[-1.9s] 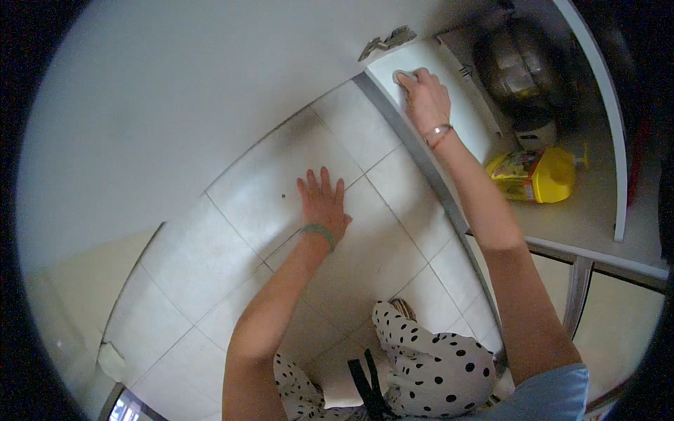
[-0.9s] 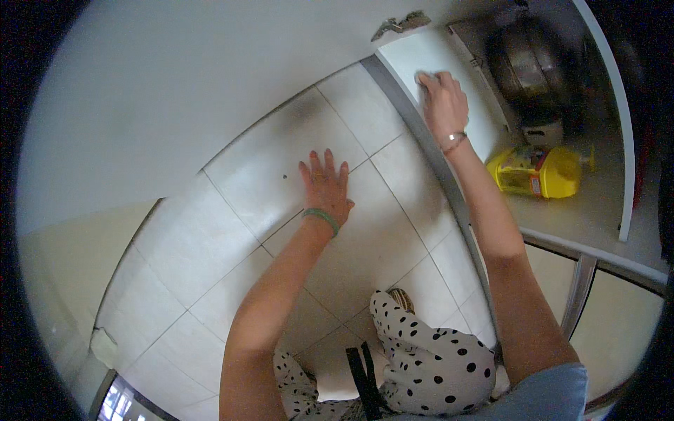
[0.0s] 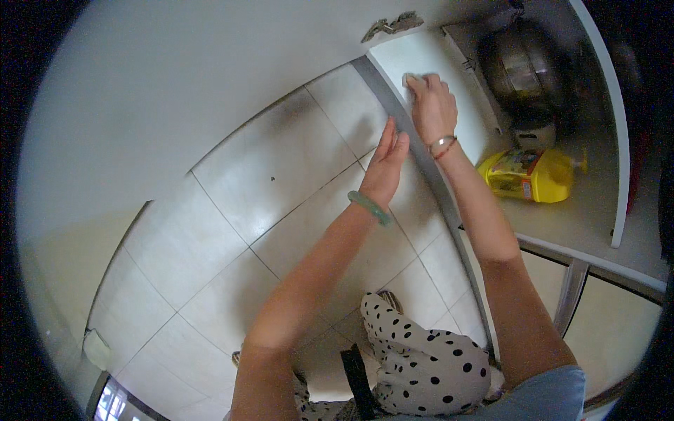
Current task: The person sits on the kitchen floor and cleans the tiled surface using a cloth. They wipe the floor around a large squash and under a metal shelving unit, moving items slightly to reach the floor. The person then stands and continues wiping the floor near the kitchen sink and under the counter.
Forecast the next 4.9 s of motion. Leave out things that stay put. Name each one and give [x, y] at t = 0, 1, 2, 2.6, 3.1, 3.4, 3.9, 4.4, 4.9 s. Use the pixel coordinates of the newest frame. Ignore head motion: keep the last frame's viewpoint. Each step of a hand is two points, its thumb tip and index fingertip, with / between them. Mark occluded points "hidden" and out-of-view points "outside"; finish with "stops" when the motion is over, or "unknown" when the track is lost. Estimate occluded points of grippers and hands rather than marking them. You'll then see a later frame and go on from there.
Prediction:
pale green cleaning cloth: [412, 82] [427, 126] [403, 206] [431, 122] [434, 131] [430, 119] [434, 126] [409, 91] [413, 96]
left hand: [406, 132]/[389, 121] [401, 166]/[380, 144] [357, 236]/[346, 220] [355, 225]/[346, 209] [380, 216]/[370, 200] [401, 212]/[390, 195] [407, 203]/[397, 187] [397, 190]/[389, 177] [405, 168]/[397, 157]
right hand: [417, 93]/[408, 82] [428, 140]/[419, 123] [398, 226]/[400, 207] [428, 134]/[425, 120] [435, 143]/[424, 128] [433, 136]/[420, 117] [435, 137]/[423, 122] [420, 72]/[410, 63] [421, 79]/[409, 67]

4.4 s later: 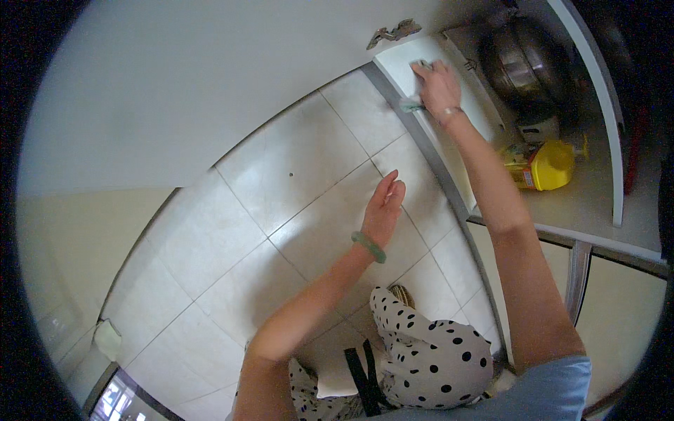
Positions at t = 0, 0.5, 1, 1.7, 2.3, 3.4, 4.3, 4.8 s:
pale green cleaning cloth: [415, 93] [419, 98] [412, 86] [411, 77] [394, 60] [431, 57] [415, 72] [375, 180]
left hand: [402, 185]/[397, 174] [409, 164]/[404, 155] [405, 169]/[399, 160] [397, 176]/[389, 166] [398, 180]/[388, 168] [381, 187]/[378, 178] [377, 197]/[375, 191] [365, 178]/[369, 175]
right hand: [425, 75]/[415, 66] [426, 82]/[415, 71] [414, 79]/[403, 71] [415, 67]/[406, 58] [400, 77]/[389, 66] [446, 37]/[442, 33] [426, 80]/[426, 65] [392, 168]/[381, 154]

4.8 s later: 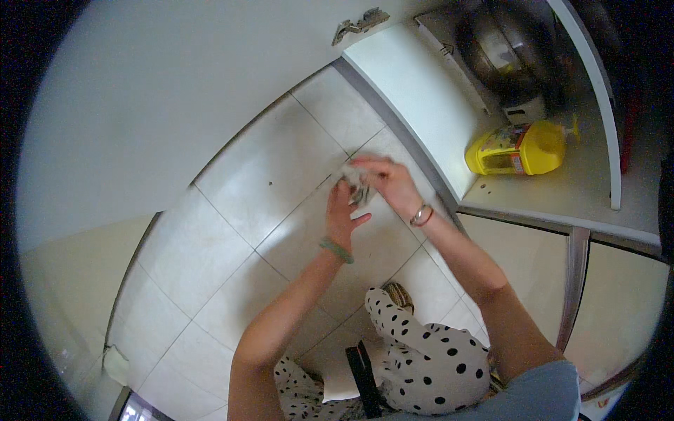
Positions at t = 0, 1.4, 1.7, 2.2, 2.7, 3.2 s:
pale green cleaning cloth: [356, 184] [390, 178] [403, 202] [421, 204] [446, 118] [402, 40]
left hand: [345, 183]/[351, 180] [373, 171]/[378, 169] [381, 178]/[379, 173] [402, 210]/[391, 186] [388, 163]/[384, 149] [369, 174]/[373, 169]
right hand: [372, 170]/[360, 158] [432, 149]/[423, 157] [452, 148]/[436, 150] [435, 173]/[430, 153] [443, 120]/[456, 108] [391, 47]/[406, 38]

